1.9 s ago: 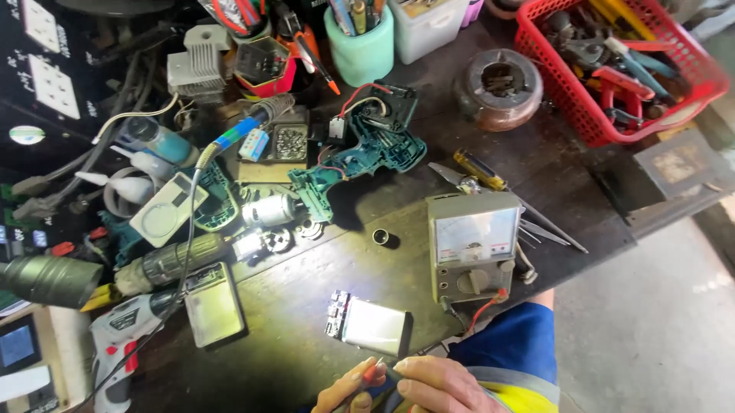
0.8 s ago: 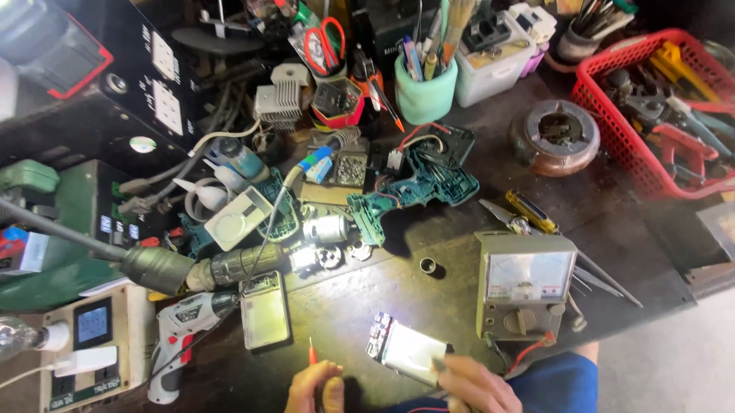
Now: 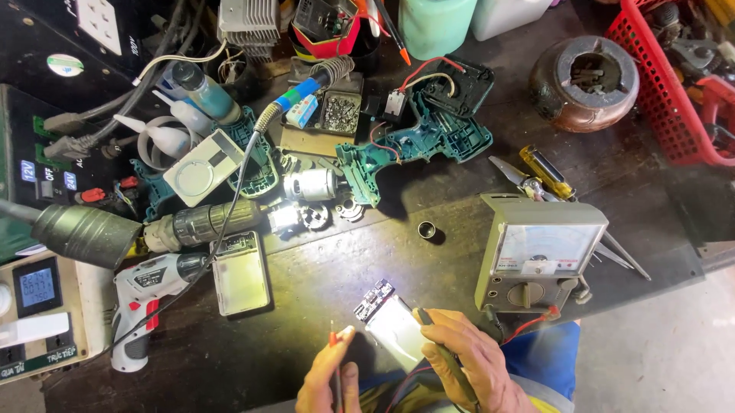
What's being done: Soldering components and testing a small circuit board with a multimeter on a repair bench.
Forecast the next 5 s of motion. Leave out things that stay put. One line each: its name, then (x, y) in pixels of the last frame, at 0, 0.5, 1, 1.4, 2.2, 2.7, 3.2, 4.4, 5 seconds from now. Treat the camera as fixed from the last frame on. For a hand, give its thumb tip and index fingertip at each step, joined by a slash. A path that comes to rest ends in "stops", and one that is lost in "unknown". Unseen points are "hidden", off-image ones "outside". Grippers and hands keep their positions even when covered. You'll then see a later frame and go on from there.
small circuit board with silver battery pack: (392, 324) (384, 306) (368, 297) (355, 294) (355, 286) (359, 286) (359, 286) (352, 288) (350, 289)
red-tipped multimeter probe: (336, 369) (341, 365) (339, 357) (331, 351) (331, 346) (332, 346) (338, 348) stops
black multimeter probe: (448, 356) (431, 319) (404, 327) (401, 332) (401, 333) (401, 334) (403, 326) stops
left hand: (349, 363)/(346, 335) (356, 354)/(356, 333) (354, 344)/(351, 328) (348, 332)/(349, 321) (349, 327)/(350, 315) (349, 325)/(351, 314) (354, 328)/(355, 317) stops
right hand: (429, 350)/(429, 328) (399, 326)/(386, 308) (375, 323)/(372, 308) (371, 327)/(370, 315) (368, 324)/(369, 314) (368, 322)/(369, 313) (372, 314)/(372, 322) stops

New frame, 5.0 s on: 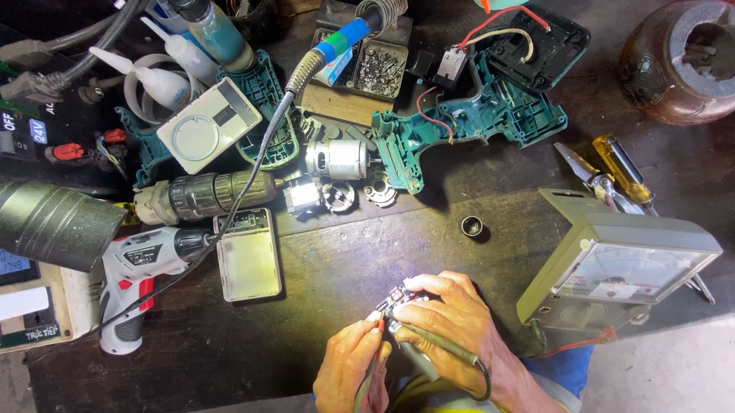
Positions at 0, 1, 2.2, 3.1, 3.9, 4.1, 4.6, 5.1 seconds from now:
right hand: (407, 329)/(401, 332) (404, 329)/(396, 329) (411, 326)/(403, 309) (410, 326)/(404, 325) stops

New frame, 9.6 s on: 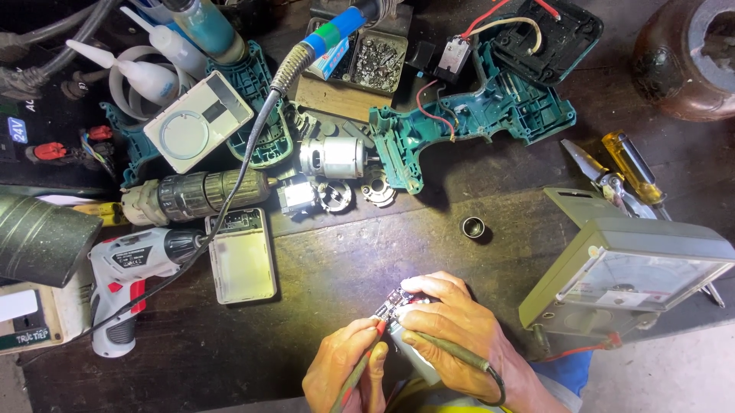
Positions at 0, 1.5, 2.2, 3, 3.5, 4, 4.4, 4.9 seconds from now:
left hand: (380, 344)/(380, 329) (380, 344)/(381, 331) (378, 345)/(379, 330) (379, 343)/(380, 330) (378, 345)/(380, 330) (378, 346)/(379, 330) (379, 346)/(380, 330) (374, 356)/(378, 343)

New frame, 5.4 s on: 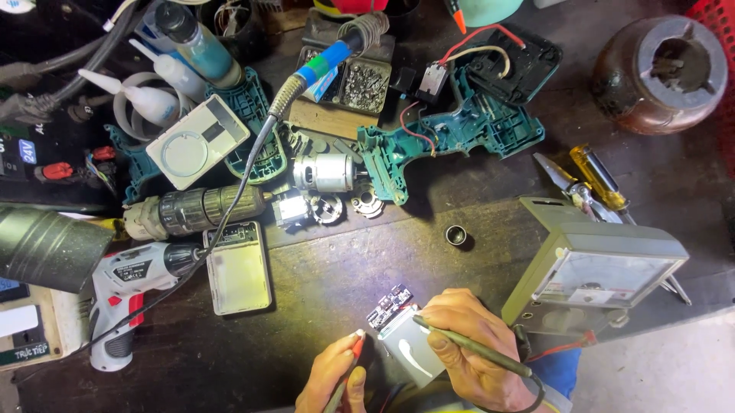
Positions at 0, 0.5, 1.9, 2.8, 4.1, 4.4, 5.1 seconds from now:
small circuit board with silver battery pack: (409, 336) (409, 336) (398, 327) (391, 324) stops
red-tipped multimeter probe: (347, 372) (389, 370) (366, 356) (370, 350) (370, 351) (372, 352) (363, 353)
black multimeter probe: (473, 345) (482, 348) (446, 342) (438, 338) (437, 334) (437, 332) (441, 342)
left hand: (359, 369)/(354, 349) (398, 386)/(392, 363) (377, 349)/(378, 327) (381, 342)/(377, 321) (383, 344)/(375, 323) (385, 346)/(376, 323) (372, 350)/(375, 322)
right hand: (434, 337)/(427, 315) (446, 333)/(439, 314) (406, 333)/(404, 316) (397, 327)/(397, 314) (396, 326)/(395, 313) (396, 324)/(395, 313) (399, 331)/(397, 318)

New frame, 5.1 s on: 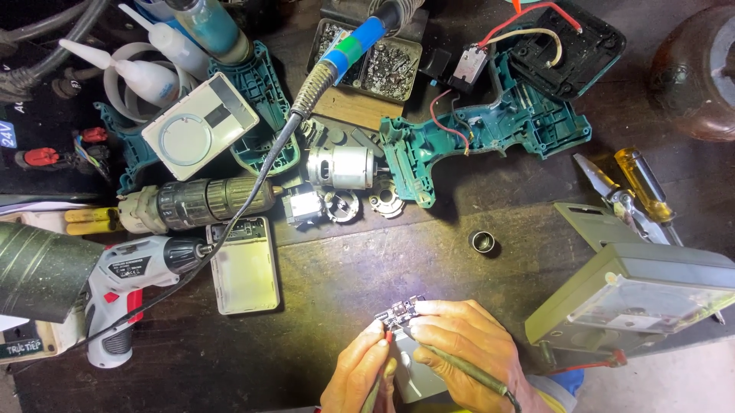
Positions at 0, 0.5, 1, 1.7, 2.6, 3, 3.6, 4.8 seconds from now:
left hand: (389, 370)/(393, 340) (390, 360)/(394, 339) (391, 360)/(393, 339) (393, 359)/(394, 338) (394, 354)/(390, 334) stops

